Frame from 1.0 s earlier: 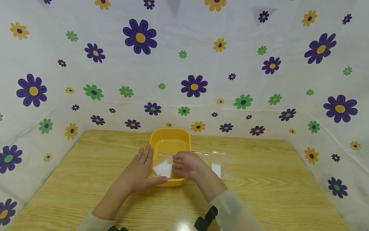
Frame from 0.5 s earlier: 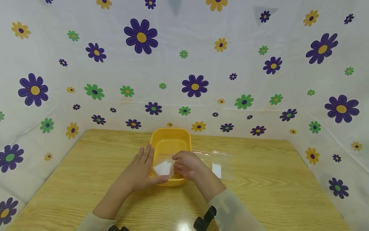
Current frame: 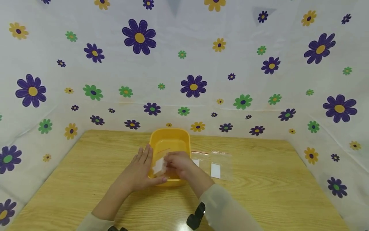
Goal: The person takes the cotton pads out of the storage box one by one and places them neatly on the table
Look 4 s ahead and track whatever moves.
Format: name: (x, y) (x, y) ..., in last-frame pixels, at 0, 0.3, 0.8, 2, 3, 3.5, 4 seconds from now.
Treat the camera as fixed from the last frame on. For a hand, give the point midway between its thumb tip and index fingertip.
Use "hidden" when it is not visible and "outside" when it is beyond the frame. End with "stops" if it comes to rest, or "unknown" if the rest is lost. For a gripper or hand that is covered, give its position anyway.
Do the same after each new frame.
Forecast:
clear zip bag with white cotton pad: (162, 162) (160, 162) (169, 158) (184, 159) (200, 158) (208, 158) (215, 158)
right hand: (159, 155) (159, 153) (168, 148) (183, 149) (197, 149) (205, 149) (212, 149)

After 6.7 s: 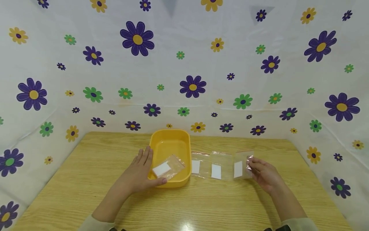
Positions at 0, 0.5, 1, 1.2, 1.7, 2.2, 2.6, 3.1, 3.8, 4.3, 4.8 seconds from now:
right hand: (238, 157) (238, 158) (242, 160) (244, 160) (242, 157) (224, 152) (208, 152) (190, 154) (177, 151) (167, 153) (168, 148)

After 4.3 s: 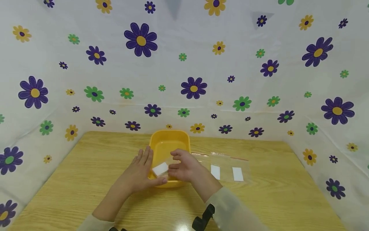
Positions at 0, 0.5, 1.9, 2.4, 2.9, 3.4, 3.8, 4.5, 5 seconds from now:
clear zip bag with white cotton pad: (165, 167) (166, 163) (162, 162) (162, 159) (164, 157) (168, 157) (171, 156) (180, 157) (186, 157)
right hand: (167, 153) (168, 148) (163, 152) (161, 150) (162, 149) (166, 148) (169, 147) (177, 147) (183, 147)

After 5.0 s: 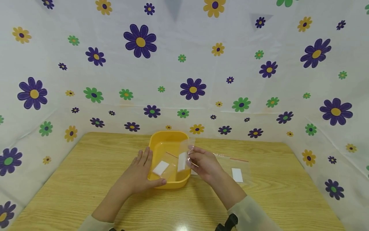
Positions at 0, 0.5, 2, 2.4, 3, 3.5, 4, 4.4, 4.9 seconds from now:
clear zip bag with white cotton pad: (186, 158) (195, 158) (220, 161) (229, 162) (238, 163) (245, 164) (251, 165) (254, 166) (258, 169)
right hand: (183, 148) (191, 148) (217, 153) (224, 153) (233, 155) (240, 156) (245, 157) (247, 159) (251, 161)

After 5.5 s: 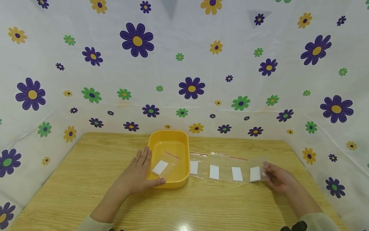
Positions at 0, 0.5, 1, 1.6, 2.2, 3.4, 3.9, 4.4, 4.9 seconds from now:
right hand: (254, 162) (253, 163) (258, 163) (259, 162) (249, 158) (207, 153) (192, 153) (182, 152) (174, 153)

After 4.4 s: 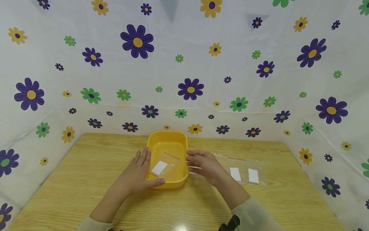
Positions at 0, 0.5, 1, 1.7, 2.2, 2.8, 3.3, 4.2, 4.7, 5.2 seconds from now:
clear zip bag with white cotton pad: (164, 166) (164, 166) (164, 166) (164, 166) (164, 165) (162, 163) (161, 161) (164, 158) (167, 158) (170, 157)
right hand: (181, 153) (173, 153) (170, 153) (169, 153) (170, 156) (163, 155) (159, 152) (162, 148) (164, 148) (166, 148)

